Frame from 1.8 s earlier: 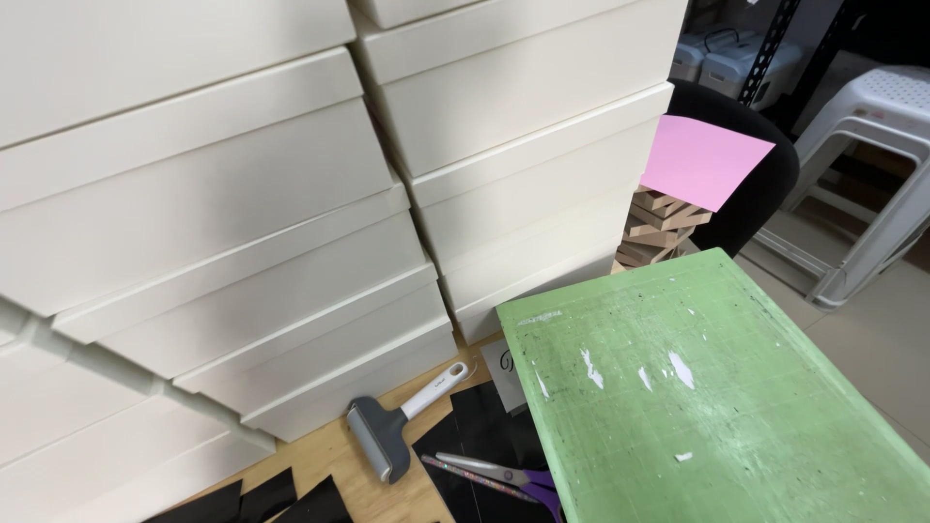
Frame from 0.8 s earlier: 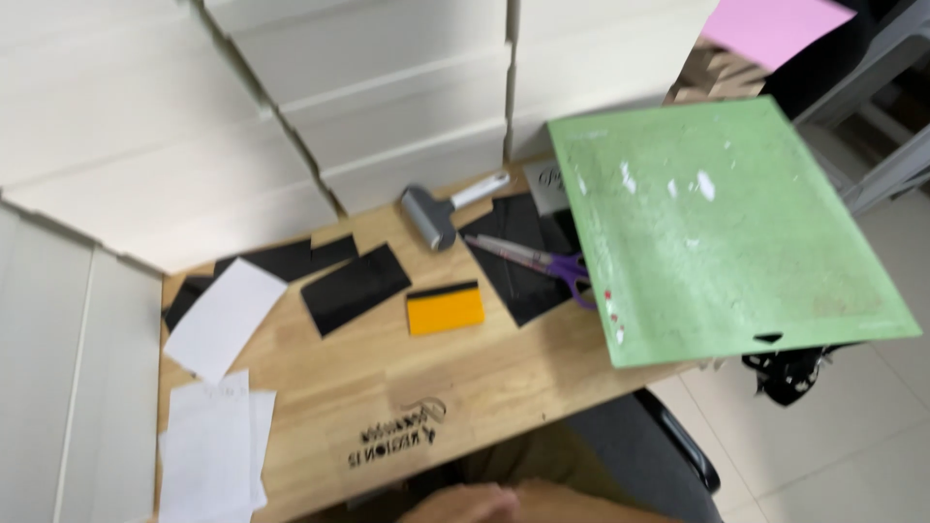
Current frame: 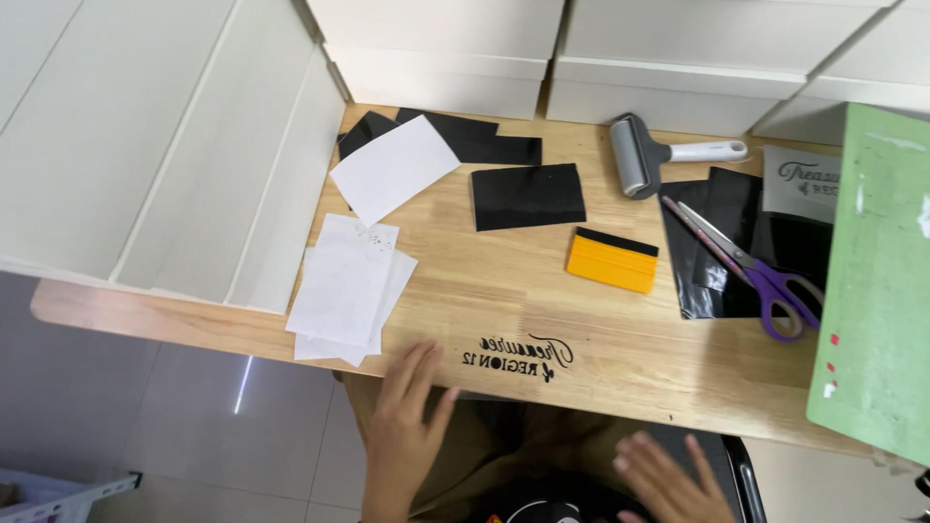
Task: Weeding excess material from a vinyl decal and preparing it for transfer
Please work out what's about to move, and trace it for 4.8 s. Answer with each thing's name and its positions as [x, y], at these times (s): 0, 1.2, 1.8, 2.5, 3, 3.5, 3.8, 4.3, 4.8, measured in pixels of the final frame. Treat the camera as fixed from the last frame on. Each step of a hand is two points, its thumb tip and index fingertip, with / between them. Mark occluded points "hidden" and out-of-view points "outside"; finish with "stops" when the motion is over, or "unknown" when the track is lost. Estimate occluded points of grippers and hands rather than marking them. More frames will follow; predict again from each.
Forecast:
clear transfer sheet with black lettering: [517, 357] [554, 366] [576, 393] [605, 389] [599, 394] [581, 387] [581, 403] [573, 409] [561, 402]
left hand: [454, 387]/[440, 346] [529, 394]/[534, 356] [547, 418]/[568, 374] [576, 410]/[575, 395] [576, 416]/[578, 399] [569, 400]/[565, 366] [566, 406]/[548, 341] [570, 410]/[542, 326] [566, 402]/[546, 329]
right hand: [614, 508]/[618, 459] [586, 381]/[588, 369] [589, 381]/[601, 372] [597, 400]/[599, 397] [601, 402]/[607, 405] [591, 400]/[588, 406] [590, 403]/[587, 410] [586, 411]/[589, 420] [582, 407]/[588, 417]

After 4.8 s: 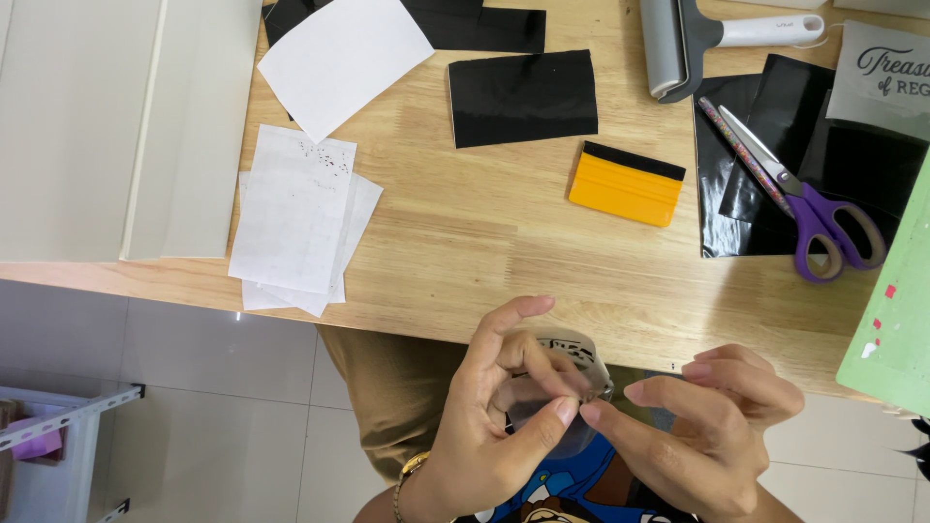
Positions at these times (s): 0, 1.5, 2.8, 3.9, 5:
clear transfer sheet with black lettering: [561, 381] [559, 377] [572, 389] [542, 352] [577, 373]
left hand: [571, 399]/[548, 301] [556, 382]/[506, 274] [574, 373]/[511, 254] [519, 336]/[452, 244] [557, 371]/[504, 275]
right hand: [589, 396]/[596, 410] [609, 403]/[617, 402] [612, 389]/[614, 399] [676, 369]/[677, 375] [625, 396]/[628, 391]

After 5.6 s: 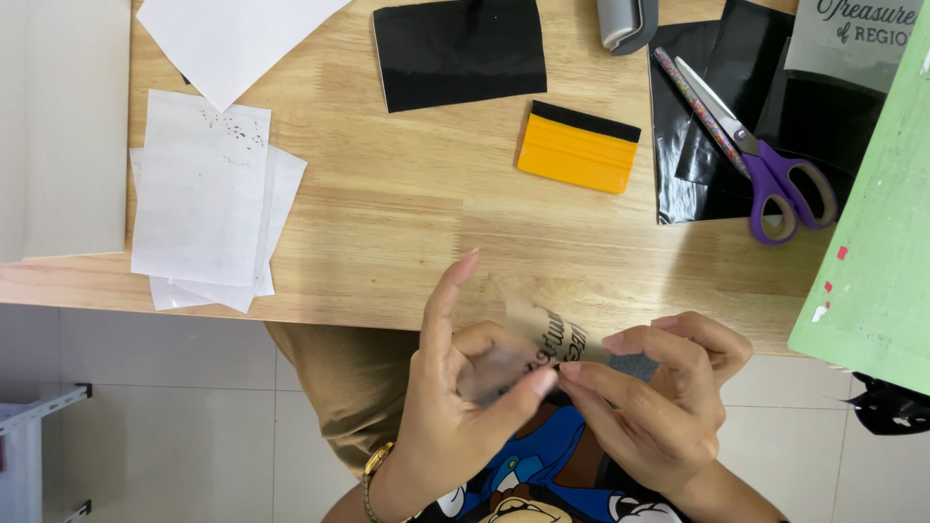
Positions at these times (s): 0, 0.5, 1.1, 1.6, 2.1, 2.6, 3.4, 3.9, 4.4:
clear transfer sheet with black lettering: [543, 352] [555, 340] [584, 328] [577, 326] [583, 322] [511, 308] [486, 280] [486, 277] [481, 273]
left hand: [546, 373]/[468, 255] [537, 363]/[462, 253] [540, 367]/[425, 270] [545, 365]/[428, 291] [544, 365]/[428, 277] [508, 329]/[395, 241] [477, 302]/[375, 226] [475, 296]/[449, 236] [464, 286]/[450, 237]
right hand: [566, 363]/[571, 369] [566, 371]/[560, 378] [572, 367]/[561, 373] [571, 365]/[555, 369] [584, 373]/[562, 376] [661, 342]/[641, 357] [634, 345]/[634, 348] [662, 379]/[647, 383] [675, 385]/[656, 387]

